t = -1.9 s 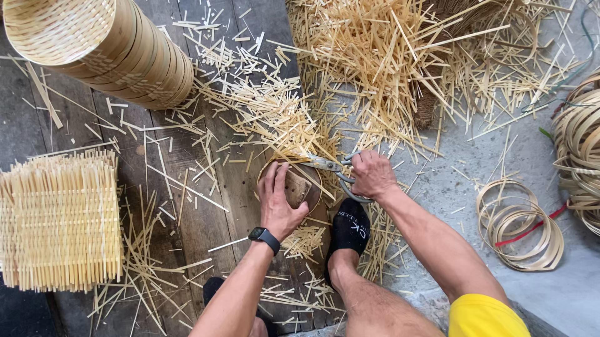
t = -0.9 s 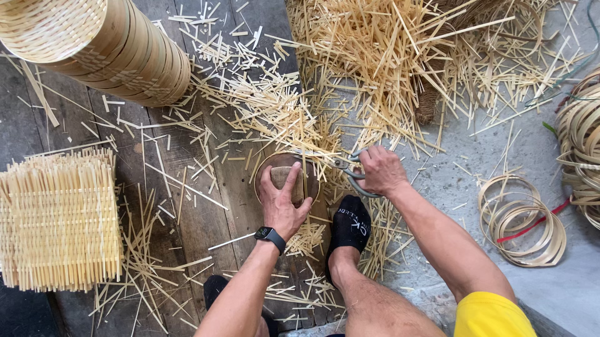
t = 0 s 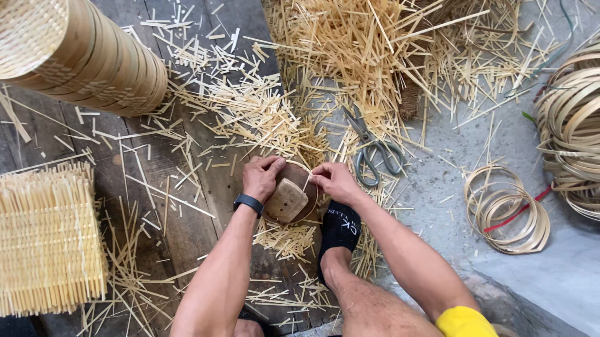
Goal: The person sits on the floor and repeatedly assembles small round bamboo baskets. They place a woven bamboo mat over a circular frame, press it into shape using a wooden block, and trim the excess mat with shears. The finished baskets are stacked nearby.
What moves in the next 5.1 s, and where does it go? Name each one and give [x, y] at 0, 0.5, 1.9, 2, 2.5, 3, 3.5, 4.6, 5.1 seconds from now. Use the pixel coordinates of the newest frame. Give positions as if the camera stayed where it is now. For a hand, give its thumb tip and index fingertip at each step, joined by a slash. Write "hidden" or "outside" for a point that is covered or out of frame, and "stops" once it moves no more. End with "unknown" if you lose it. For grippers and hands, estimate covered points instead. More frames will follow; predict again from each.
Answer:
round wooden mold with block handle: [289, 194] [282, 191] [291, 184] [292, 181] [359, 158] [362, 161] [361, 163] [264, 178] [259, 176]
small round bamboo basket: [287, 192] [282, 190] [277, 177] [279, 174] [246, 183] [218, 120] outside outside outside
woven bamboo mat: [45, 243] [45, 243] [45, 243] [45, 243] [45, 243] [45, 243] [45, 243] [45, 243] [6, 246]
left hand: [283, 162]/[278, 159] [248, 170]/[245, 170] [273, 186]/[268, 169] [269, 180]/[268, 167] [220, 169]/[211, 169] [215, 164]/[228, 152] outside/[11, 47] [189, 187]/[158, 172] [88, 238]/[29, 234]
right hand: [313, 179]/[315, 176] [310, 187]/[312, 187] [280, 203]/[301, 169] [282, 202]/[299, 170] [348, 173]/[378, 144] [353, 173]/[381, 144] [352, 175]/[379, 145] [286, 172]/[287, 179] [303, 174]/[299, 180]

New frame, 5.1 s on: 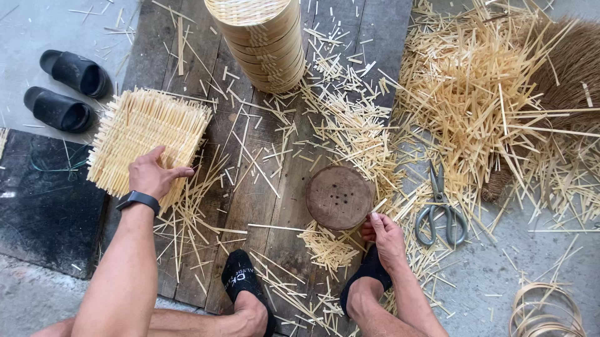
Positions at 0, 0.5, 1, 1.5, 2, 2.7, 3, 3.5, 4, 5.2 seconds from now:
woven bamboo mat: [148, 146] [143, 145] [145, 145] [157, 151] [348, 202] [346, 198] [350, 194] stops
thin bamboo hoop: hidden hidden hidden hidden hidden hidden hidden [527, 316] [572, 296] outside
bunch of bamboo hoops: [547, 314] [547, 314] [547, 314] [547, 314] [547, 314] [547, 314] [547, 314] [564, 333] [511, 294] [511, 294]
left hand: [192, 172]/[158, 147] [192, 189]/[153, 153] [186, 181]/[153, 156] [137, 150]/[136, 133] [318, 238]/[341, 223] [312, 197]/[303, 185] [281, 179]/[268, 163] [271, 176]/[258, 164] [331, 189]/[326, 181] [386, 206]/[418, 263]
right hand: [375, 215]/[366, 218] [375, 216]/[366, 216] [376, 216]/[367, 215] [376, 217]/[368, 215] [386, 211]/[377, 206] [375, 209]/[382, 199] [512, 279]/[550, 291] [485, 304]/[491, 299] [529, 312]/[531, 305] [399, 295]/[400, 277]

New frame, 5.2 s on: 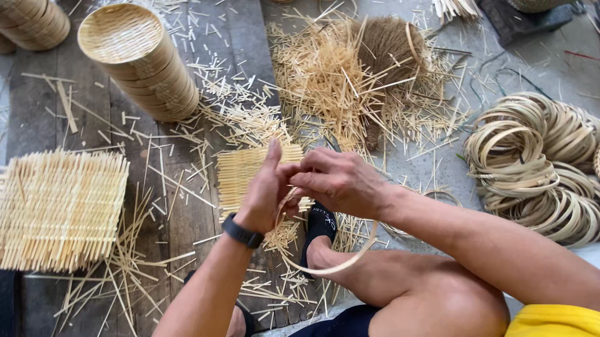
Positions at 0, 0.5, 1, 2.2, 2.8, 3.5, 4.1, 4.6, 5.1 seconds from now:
woven bamboo mat: [251, 178] [251, 178] [251, 178] [251, 178] [251, 178] [261, 174] [274, 169] [269, 179] [274, 169]
thin bamboo hoop: [326, 229] [298, 197] [273, 182] [264, 177] [266, 181] [263, 182] [274, 179] [271, 188] hidden
left hand: [270, 145]/[310, 176] [254, 149]/[275, 171] [233, 150]/[233, 159] [236, 181]/[234, 175] [239, 184]/[237, 180] [238, 173]/[233, 167] [264, 154]/[263, 154] [263, 154]/[263, 161] [270, 190]/[267, 184]
right hand: [299, 192]/[292, 177] [289, 155]/[286, 144] [306, 139]/[319, 161] [291, 169]/[293, 163] [292, 171]/[295, 167] [280, 176]/[291, 158] [265, 208]/[259, 171] [275, 152]/[282, 169] [378, 149]/[385, 148]

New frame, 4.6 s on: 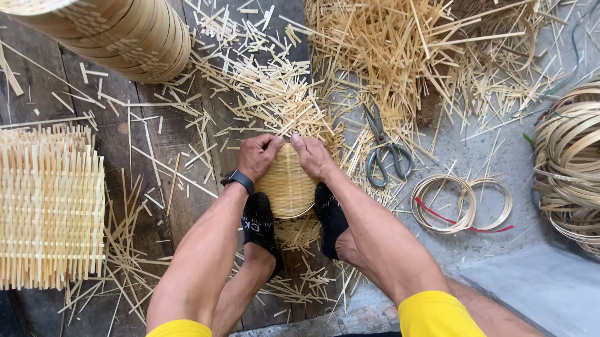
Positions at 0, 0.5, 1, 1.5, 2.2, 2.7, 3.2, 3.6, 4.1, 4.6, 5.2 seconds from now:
metal shears: [384, 145] [384, 145] [372, 147] [370, 152] [343, 170] [346, 165] [345, 161] [338, 165] [339, 163] [337, 164] [330, 160]
round wooden mold with block handle: hidden [288, 161] [274, 181] [284, 174] [298, 176] [298, 178] [292, 179] stops
woven bamboo mat: [287, 178] [296, 178] [277, 177] [286, 172] [299, 175] [296, 178] [291, 178] stops
left hand: [280, 140]/[279, 146] [288, 195]/[285, 191] [299, 187]/[248, 164] [297, 195]/[288, 155] [311, 196]/[289, 154] [301, 207]/[300, 159] [309, 201]/[279, 155] [298, 207]/[295, 160] [286, 209]/[309, 174] [309, 203]/[275, 161] [305, 205]/[302, 161]
right hand: [295, 135]/[302, 156] [439, 161]/[446, 157] [371, 176]/[387, 158] [365, 178]/[382, 167] [356, 177]/[365, 172] [364, 167]/[368, 165] [359, 165]/[368, 163] [354, 169]/[362, 166] [355, 165]/[361, 160] [349, 167]/[361, 157] [347, 166]/[353, 157]

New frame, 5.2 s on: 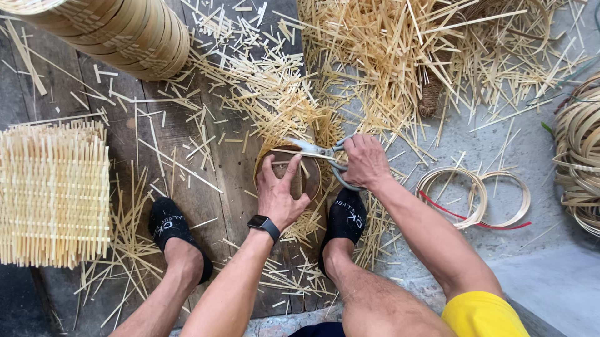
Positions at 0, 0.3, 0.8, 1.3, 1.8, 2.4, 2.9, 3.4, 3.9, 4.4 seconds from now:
metal shears: [330, 154] [334, 156] [333, 154] [330, 157] [378, 139] [345, 160] [377, 144] stops
round wooden mold with block handle: [290, 177] [287, 175] [290, 180] [292, 184] [290, 183] [301, 183] [298, 190] [300, 191] [295, 189] [291, 183]
woven bamboo mat: [288, 176] [286, 174] [289, 179] [291, 184] [290, 183] [300, 183] [298, 189] [300, 190] [294, 189] [292, 184]
left hand: [303, 199]/[298, 155] [297, 192]/[281, 150] [292, 204]/[304, 159] [289, 208]/[313, 177] [293, 174]/[252, 148] [310, 178]/[261, 141] [295, 157]/[289, 155] [299, 158]/[294, 156] [266, 182]/[262, 181] [275, 200]/[279, 197]
right hand: [349, 160]/[354, 151] [344, 164]/[359, 150] [341, 165]/[357, 149] [348, 163]/[354, 153] [378, 156]/[397, 146] [364, 161]/[373, 161] [331, 177]/[333, 166] [321, 174]/[323, 175] [321, 183]/[322, 181] [321, 189]/[319, 191]

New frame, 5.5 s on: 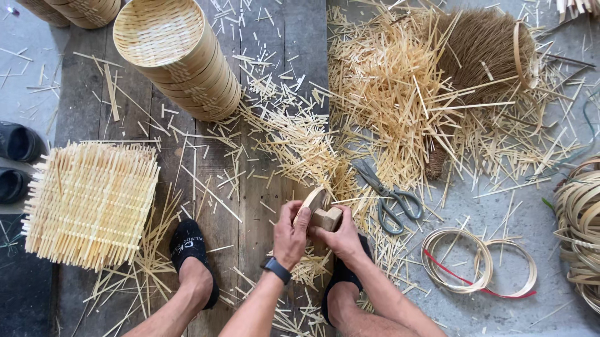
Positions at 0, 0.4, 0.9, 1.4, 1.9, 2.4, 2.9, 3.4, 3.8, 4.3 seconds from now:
round wooden mold with block handle: [321, 213] [341, 221] [340, 236] [340, 232] [338, 233] [310, 218] [304, 217] hidden hidden hidden
woven bamboo mat: [310, 206] [288, 210] [277, 202] [166, 23] [150, 19] [160, 31] [160, 31] [160, 31] hidden hidden
woven bamboo mat: [90, 205] [90, 205] [90, 205] [90, 205] [90, 205] [90, 205] [100, 196] [302, 213] [301, 215] [287, 205]
left hand: [306, 211]/[299, 200] [261, 189]/[271, 207] [298, 227]/[299, 211] [183, 64]/[196, 61] [159, 52]/[176, 39] [284, 205]/[282, 196] [152, 214]/[127, 212] [306, 250]/[316, 238] [275, 219]/[261, 209] [278, 212]/[269, 196]
right hand: [312, 230]/[334, 206] [358, 226]/[343, 217] [360, 240]/[346, 231] [359, 234]/[345, 230] [357, 235]/[344, 232] [345, 208]/[321, 206] [336, 227]/[326, 233] [344, 216]/[335, 212] [333, 219]/[334, 211] [374, 217]/[379, 211]

